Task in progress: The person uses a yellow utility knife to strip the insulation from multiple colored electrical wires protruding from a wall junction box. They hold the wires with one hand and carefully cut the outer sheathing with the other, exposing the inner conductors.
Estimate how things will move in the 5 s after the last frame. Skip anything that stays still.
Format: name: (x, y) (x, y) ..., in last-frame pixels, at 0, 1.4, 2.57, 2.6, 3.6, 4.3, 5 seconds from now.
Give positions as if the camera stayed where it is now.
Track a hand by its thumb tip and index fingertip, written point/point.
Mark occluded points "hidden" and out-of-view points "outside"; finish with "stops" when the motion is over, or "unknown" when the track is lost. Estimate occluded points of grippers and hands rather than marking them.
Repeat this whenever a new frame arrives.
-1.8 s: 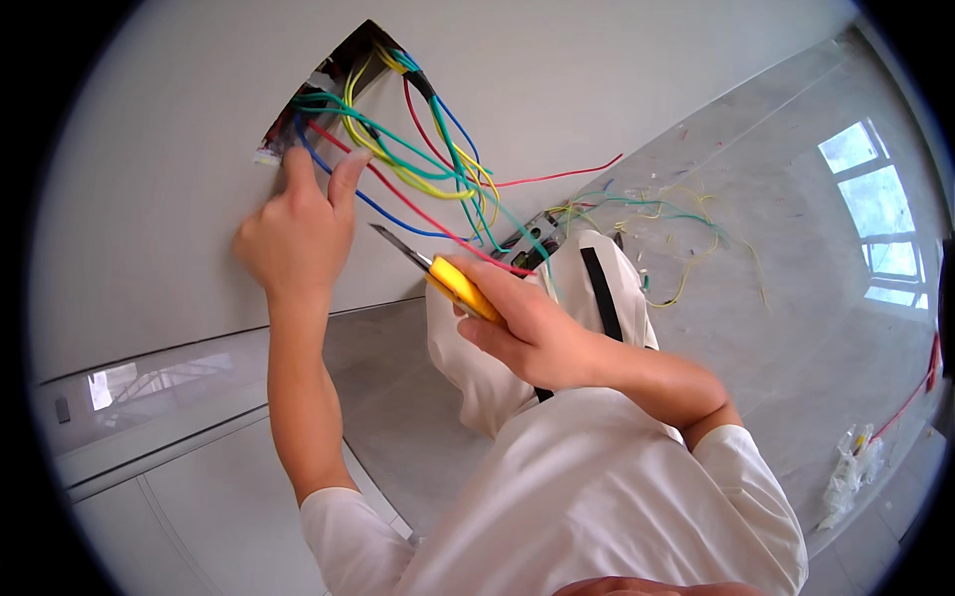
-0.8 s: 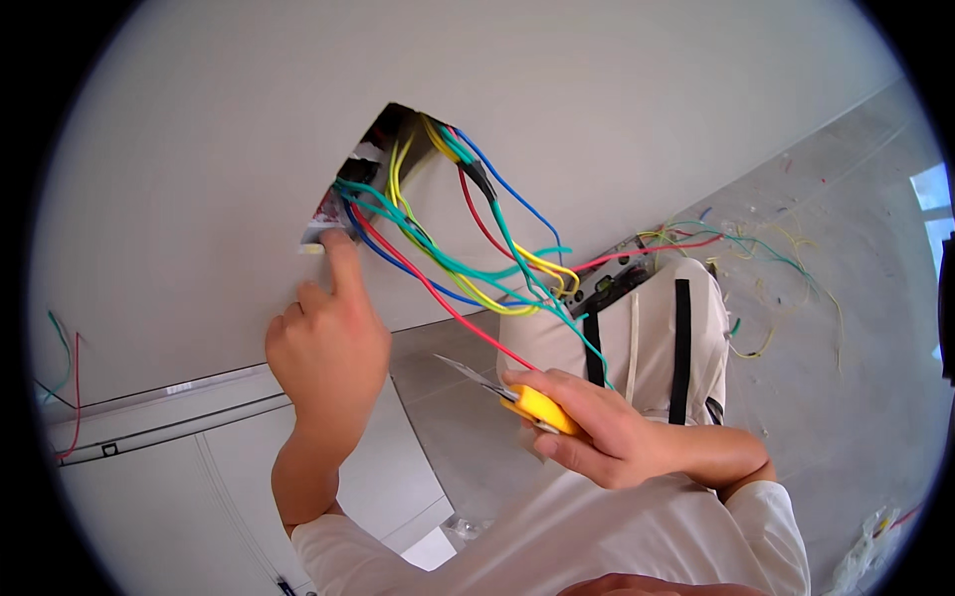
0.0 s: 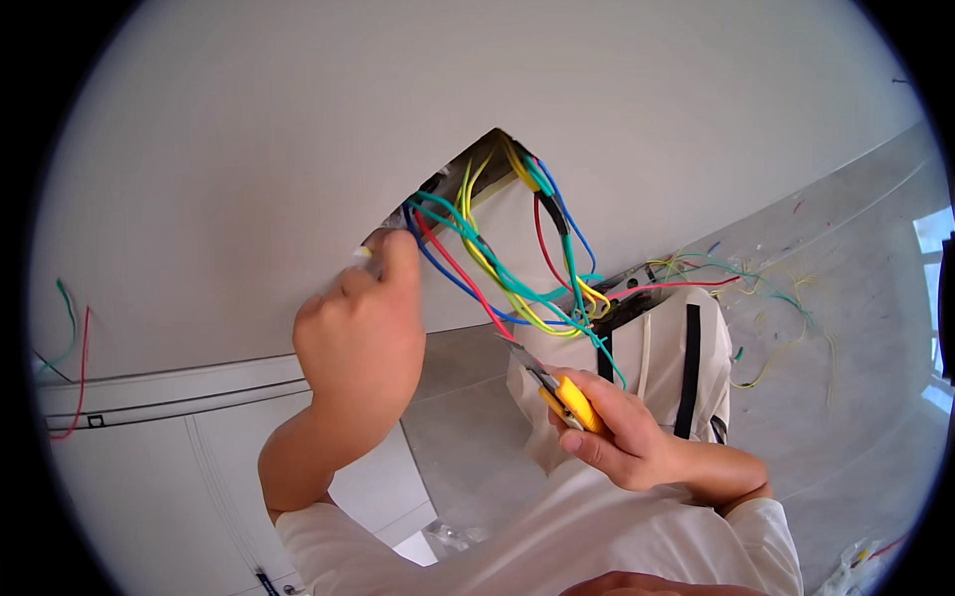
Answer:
yellow utility knife: (561, 393) (497, 290) (535, 288) (539, 282) (526, 288) (513, 278) (478, 304)
bundle of colored electrical wires: (512, 261) (512, 261) (562, 179) (563, 181) (510, 239) stops
left hand: (371, 284)/(372, 256) (432, 311)/(458, 268) (627, 294)/(602, 217) (630, 305)/(601, 228) (492, 237)/(521, 251) (488, 220)/(501, 257) (459, 240)/(473, 279)
right hand: (567, 440)/(545, 372) (495, 326)/(502, 263) (529, 324)/(533, 251) (533, 318)/(539, 246) (502, 286)/(533, 311) (483, 271)/(494, 295) (441, 305)/(454, 323)

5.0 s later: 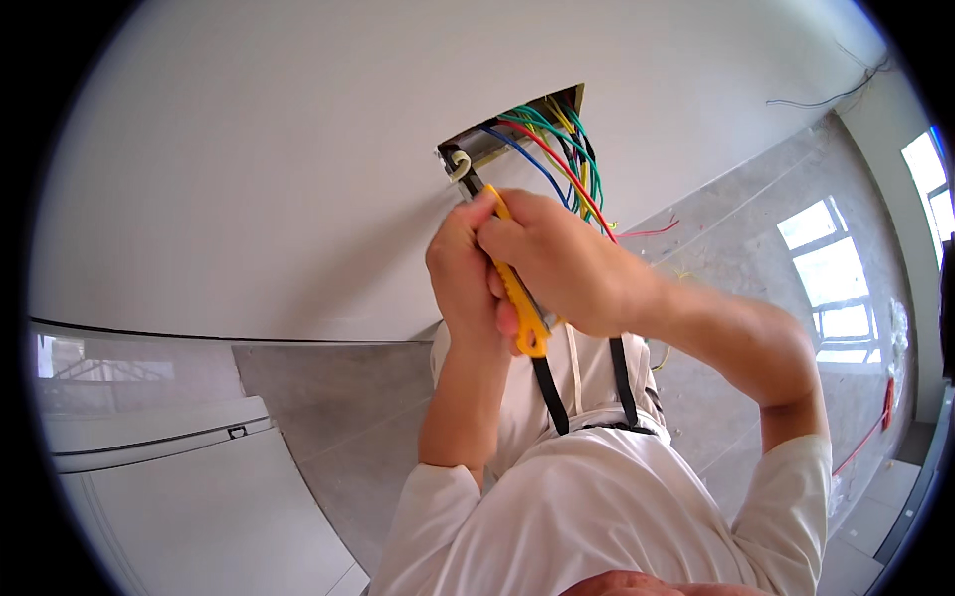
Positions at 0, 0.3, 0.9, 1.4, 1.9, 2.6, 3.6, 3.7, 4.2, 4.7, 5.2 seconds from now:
yellow utility knife: (503, 247) (514, 245) (546, 226) (524, 243) (505, 269) (575, 282) (512, 209) (514, 207) (483, 194) (501, 227) (544, 280)
left hand: (473, 196)/(487, 231) (488, 202)/(510, 231) (519, 195)/(557, 200) (496, 196)/(506, 244) (490, 220)/(502, 244) (571, 261)/(590, 265) (495, 191)/(534, 194) (489, 192)/(526, 193) (452, 192)/(512, 171) (465, 220)/(525, 202) (527, 262)/(556, 250)
right hand: (482, 238)/(484, 264) (504, 238)/(495, 254) (540, 257)/(545, 255) (511, 236)/(508, 254) (492, 256)/(485, 276) (570, 296)/(545, 287) (509, 268)/(540, 254) (508, 267)/(539, 247) (514, 270)/(517, 245) (501, 278)/(515, 255) (545, 308)/(527, 279)

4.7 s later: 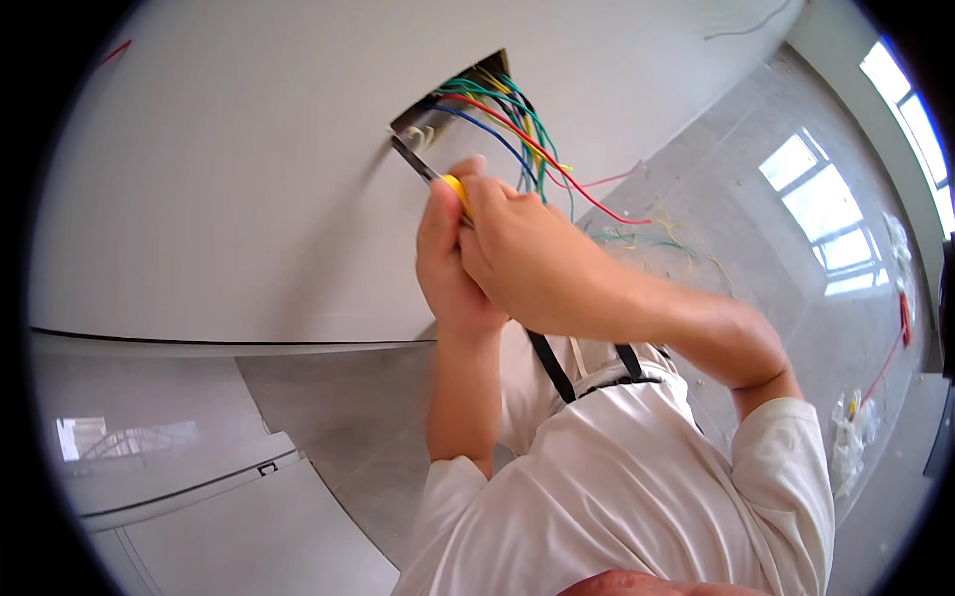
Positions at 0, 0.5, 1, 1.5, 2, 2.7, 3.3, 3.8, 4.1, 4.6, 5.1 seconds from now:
yellow utility knife: (457, 194) (507, 232) (483, 228) (444, 222) (439, 228) (443, 232) (448, 239) (476, 235) (459, 226) (467, 231) (456, 224)
left hand: (423, 195)/(474, 168) (487, 219)/(515, 205) (451, 219)/(497, 212) (440, 207)/(453, 193) (432, 207)/(438, 209) (422, 201)/(459, 209) (429, 220)/(457, 240) (469, 235)/(481, 233) (463, 230)/(455, 216) (439, 211)/(452, 210) (421, 189)/(420, 206)
right hand: (467, 240)/(474, 215) (512, 255)/(492, 237) (490, 259)/(473, 224) (470, 285)/(459, 182) (465, 292)/(446, 194) (458, 268)/(441, 198) (465, 284)/(446, 210) (511, 243)/(472, 216) (485, 215)/(437, 213) (476, 194)/(460, 233) (455, 189)/(445, 218)

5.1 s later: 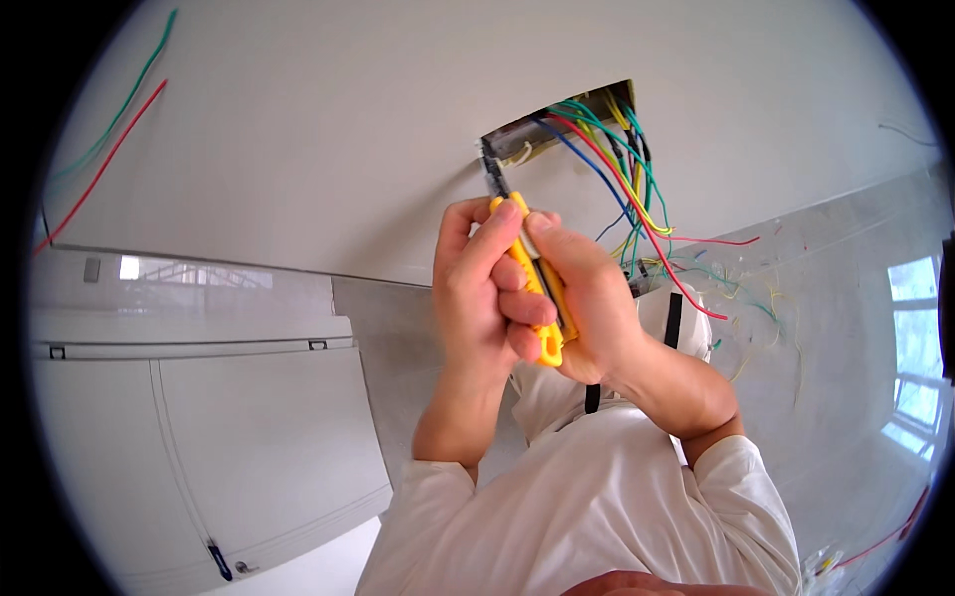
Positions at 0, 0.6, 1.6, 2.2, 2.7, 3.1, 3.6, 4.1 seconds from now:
yellow utility knife: (525, 250) (515, 236) (531, 235) (538, 233) (590, 242) (556, 258) (538, 250) (544, 235)
left hand: (502, 206)/(502, 216) (496, 226)/(551, 217) (523, 216)/(546, 237) (515, 202)/(549, 240) (580, 208)/(602, 251) (539, 205)/(560, 237) (523, 198)/(532, 232) (530, 211)/(576, 211)
right hand: (537, 216)/(514, 245) (524, 283)/(528, 206) (529, 263)/(535, 215) (535, 250)/(544, 212) (585, 260)/(580, 231) (556, 238)/(536, 253) (535, 221)/(516, 243) (543, 263)/(539, 220)

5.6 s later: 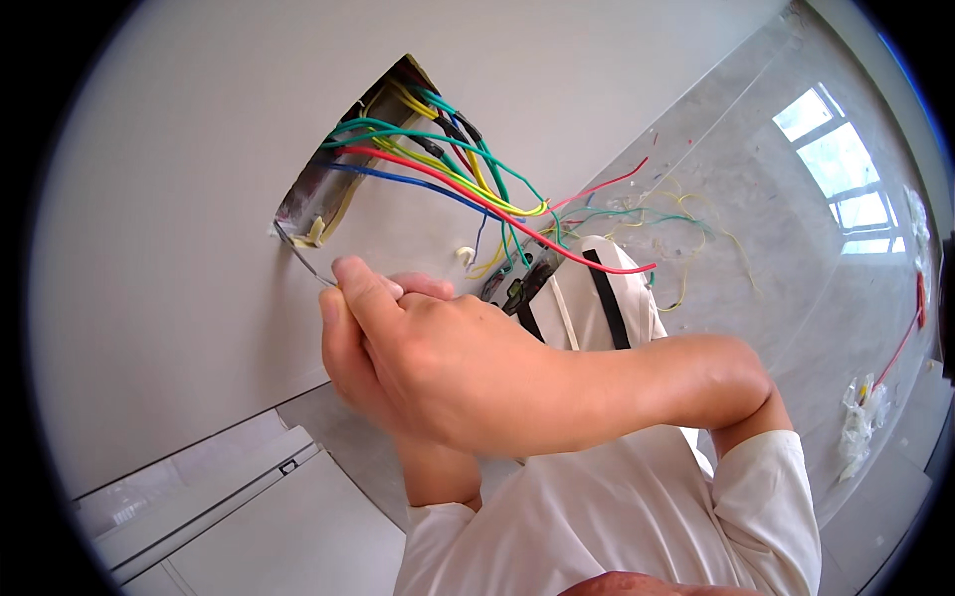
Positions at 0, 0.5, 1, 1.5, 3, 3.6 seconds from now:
yellow utility knife: (343, 292) (342, 270) (350, 274) (342, 263) (416, 318) (422, 329)
left hand: (371, 307)/(373, 271) (396, 271)/(370, 247) (400, 261)/(391, 251) (369, 257)/(352, 236) (358, 264)/(397, 288) (347, 327)/(397, 317)
right hand: (367, 346)/(371, 276) (385, 322)/(384, 291) (375, 316)/(384, 275) (366, 310)/(358, 251) (384, 303)/(371, 318) (424, 272)/(397, 318)

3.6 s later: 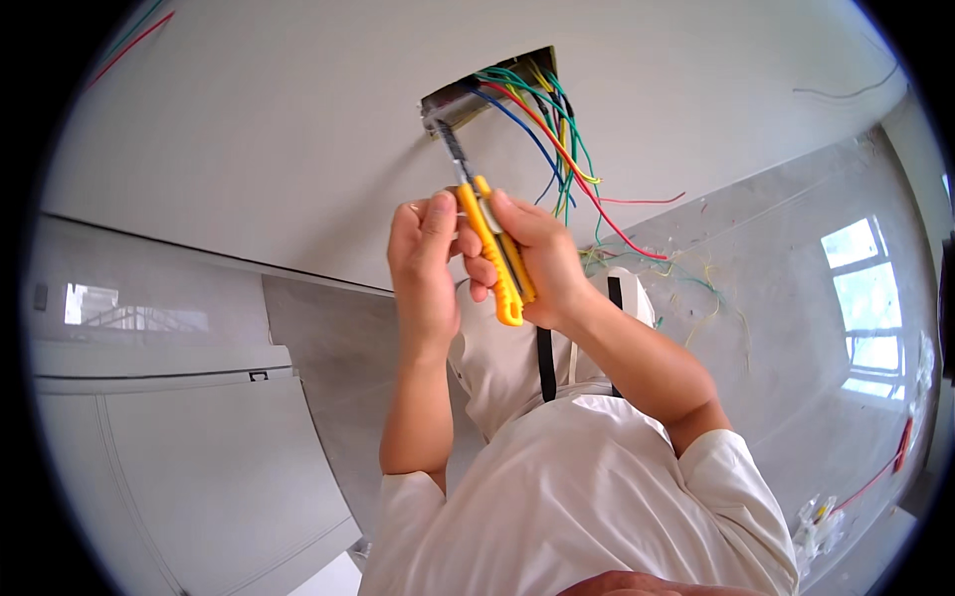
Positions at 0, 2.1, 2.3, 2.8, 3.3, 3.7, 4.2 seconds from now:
yellow utility knife: (483, 223) (436, 211) (427, 203) (464, 239) (466, 199) (454, 201) (497, 216)
left hand: (434, 191)/(467, 209) (418, 150)/(411, 154) (410, 139)/(403, 144) (440, 185)/(446, 189) (419, 149)/(446, 144) (413, 157)/(445, 149) (457, 172)/(471, 172)
right hand: (503, 185)/(467, 210) (431, 160)/(433, 186) (424, 151)/(425, 178) (463, 201)/(454, 232) (458, 160)/(447, 203) (438, 169)/(440, 219) (481, 187)/(478, 231)

